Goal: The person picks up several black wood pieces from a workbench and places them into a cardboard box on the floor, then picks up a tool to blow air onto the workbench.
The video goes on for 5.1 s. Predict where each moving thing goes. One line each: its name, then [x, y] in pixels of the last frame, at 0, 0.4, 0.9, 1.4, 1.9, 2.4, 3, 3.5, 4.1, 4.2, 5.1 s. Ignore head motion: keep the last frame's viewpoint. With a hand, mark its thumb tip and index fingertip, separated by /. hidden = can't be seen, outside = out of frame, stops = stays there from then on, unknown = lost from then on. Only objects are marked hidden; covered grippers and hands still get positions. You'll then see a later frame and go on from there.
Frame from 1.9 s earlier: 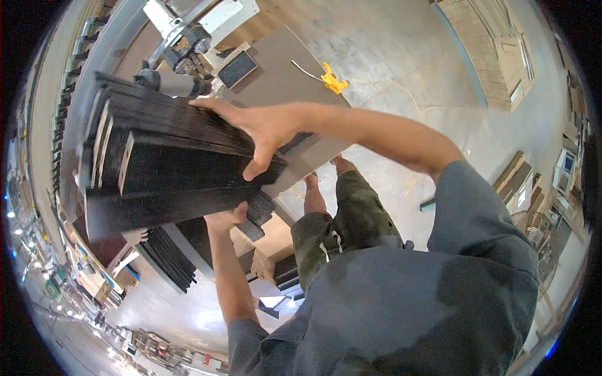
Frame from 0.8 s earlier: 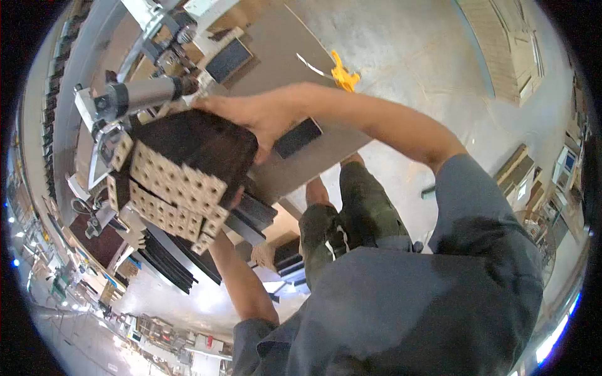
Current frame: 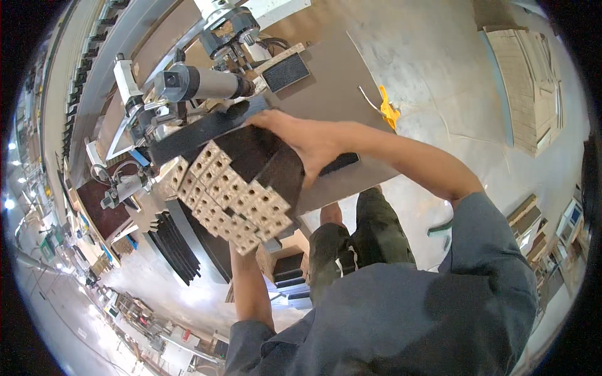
large bundle of black wood strips: [240, 183] [241, 190] [222, 180] [244, 198] [251, 176] [255, 178] [295, 232] [280, 314] [287, 334] [288, 331] [314, 277]
left hand: [268, 205]/[242, 183] [267, 209]/[236, 187] [256, 214]/[224, 185] [234, 190]/[217, 156] [276, 134]/[247, 165] [291, 138]/[258, 166] [283, 237]/[278, 214] [311, 346]/[254, 306] [298, 342]/[289, 323] [300, 338]/[293, 318] [316, 288]/[318, 274]
right hand: [300, 188]/[245, 126] [300, 193]/[242, 130] [289, 201]/[236, 130] [259, 224]/[232, 196] [281, 168]/[223, 181] [296, 173]/[237, 183] [313, 256]/[296, 239] [323, 332]/[304, 290] [290, 347]/[286, 331] [288, 345]/[286, 330] [287, 258]/[285, 247]

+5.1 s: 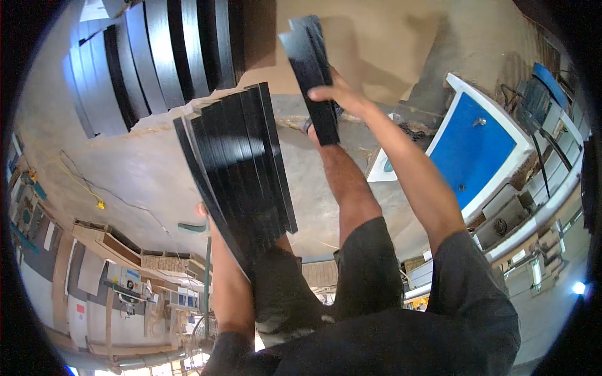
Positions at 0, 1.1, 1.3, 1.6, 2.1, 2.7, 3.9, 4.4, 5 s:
large bundle of black wood strips: [237, 169] [241, 93] [266, 72] [265, 68] [276, 58] [287, 61] [198, 54] [198, 38] [202, 43]
left hand: [211, 190]/[231, 161] [244, 122]/[252, 96] [275, 94]/[272, 68] [281, 88]/[270, 63] [214, 42]/[214, 61] [223, 46]/[213, 24] [245, 98]/[184, 88] [233, 79]/[180, 72] [286, 127]/[255, 95]
right hand: [309, 92]/[311, 67] [280, 59]/[261, 60] [309, 43]/[280, 48] [302, 44]/[265, 50] [308, 38]/[291, 43] [306, 36]/[289, 45] [224, 2]/[209, 9] [188, 58]/[228, 28] [274, 48]/[275, 42]

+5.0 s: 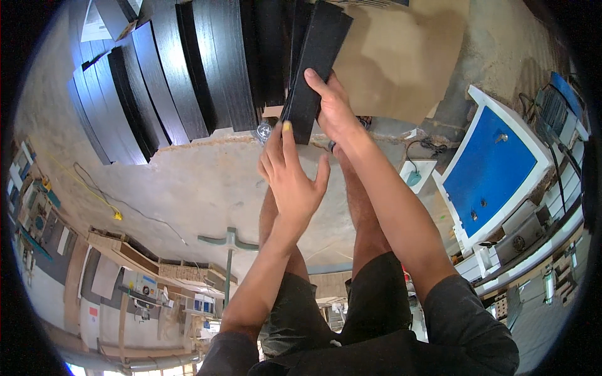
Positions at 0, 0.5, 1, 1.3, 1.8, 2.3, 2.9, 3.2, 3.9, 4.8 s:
single black wood strip: hidden hidden hidden [309, 46] [327, 77] [240, 53] [277, 59] [280, 67] [254, 61] hidden
left hand: [320, 158]/[288, 125] [273, 131]/[276, 127] [277, 104]/[280, 100] [282, 108]/[283, 102] [278, 177]/[277, 168] [213, 108]/[179, 98] [244, 105]/[216, 89] [260, 87]/[224, 64] [222, 133]/[201, 125] [236, 171]/[239, 161]
right hand: [307, 71]/[305, 61] [264, 54]/[275, 42] [276, 36]/[264, 38] [304, 63]/[323, 42] [313, 109]/[337, 89] [232, 95]/[260, 55] [257, 100]/[286, 66] [281, 88]/[297, 61] [246, 87]/[260, 64] [359, 183]/[361, 166]

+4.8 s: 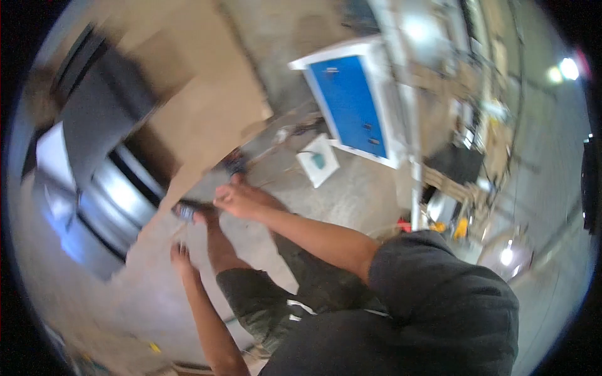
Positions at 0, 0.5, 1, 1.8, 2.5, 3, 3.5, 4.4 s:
small bundle of black wood strips: hidden [436, 180] [436, 180] [439, 176] [440, 179] [445, 181] [450, 186] [472, 200]
single black wood strip: hidden hidden [469, 170] [459, 161] [447, 187] [447, 186] hidden hidden
left hand: [174, 245]/[175, 240] [182, 215]/[184, 201] [333, 217]/[319, 199] [416, 183]/[396, 168] [419, 181]/[402, 175] [429, 190]/[413, 184] [426, 199]/[427, 175] [442, 220]/[451, 178]
right hand: [215, 201]/[219, 190] [330, 232]/[330, 226] [415, 230]/[414, 227] [436, 166]/[440, 162] [419, 193]/[415, 192] [419, 190]/[417, 189] [439, 182]/[418, 174] [460, 207]/[454, 191]

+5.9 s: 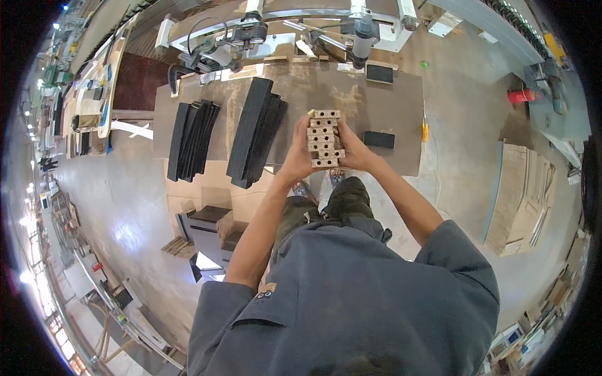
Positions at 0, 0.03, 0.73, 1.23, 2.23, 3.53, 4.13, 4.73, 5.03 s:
small bundle of black wood strips: [325, 139] [326, 138] [323, 122] [316, 147] [217, 256] [237, 245] [230, 230] hidden hidden
left hand: [337, 166]/[315, 113] [334, 163]/[313, 114] [317, 155]/[300, 120] [317, 135]/[292, 151] [270, 254]/[255, 229] [263, 229]/[264, 227] [256, 250]/[263, 245] [227, 147]/[234, 140] [246, 138]/[255, 141]
right hand: [327, 160]/[330, 116] [326, 160]/[329, 113] [303, 168]/[309, 128] [328, 134]/[287, 135] [280, 254]/[278, 236] [238, 230]/[249, 223] [284, 216]/[287, 215] [279, 135]/[286, 137] [260, 127]/[260, 128]

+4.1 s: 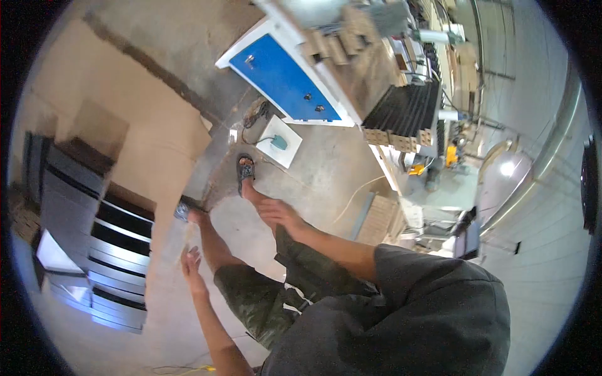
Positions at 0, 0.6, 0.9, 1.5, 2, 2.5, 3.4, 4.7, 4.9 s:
tall stack of black wood strips: [403, 118] [403, 118] [403, 103] [404, 116] [377, 113] [379, 122] [393, 102] [422, 124] [430, 119]
left hand: [188, 255]/[188, 246] [430, 106]/[400, 92] [415, 106]/[391, 106] [402, 98]/[374, 98] [362, 118]/[335, 118] [373, 125]/[346, 124] [365, 115]/[377, 89] [428, 143]/[425, 103] [443, 116]/[424, 92]
right hand: [274, 202]/[263, 201] [418, 125]/[383, 120] [427, 112]/[394, 99] [420, 123]/[399, 118] [413, 127]/[393, 120] [412, 130]/[393, 123] [414, 135]/[421, 113] [432, 154]/[416, 118] [439, 131]/[421, 113]

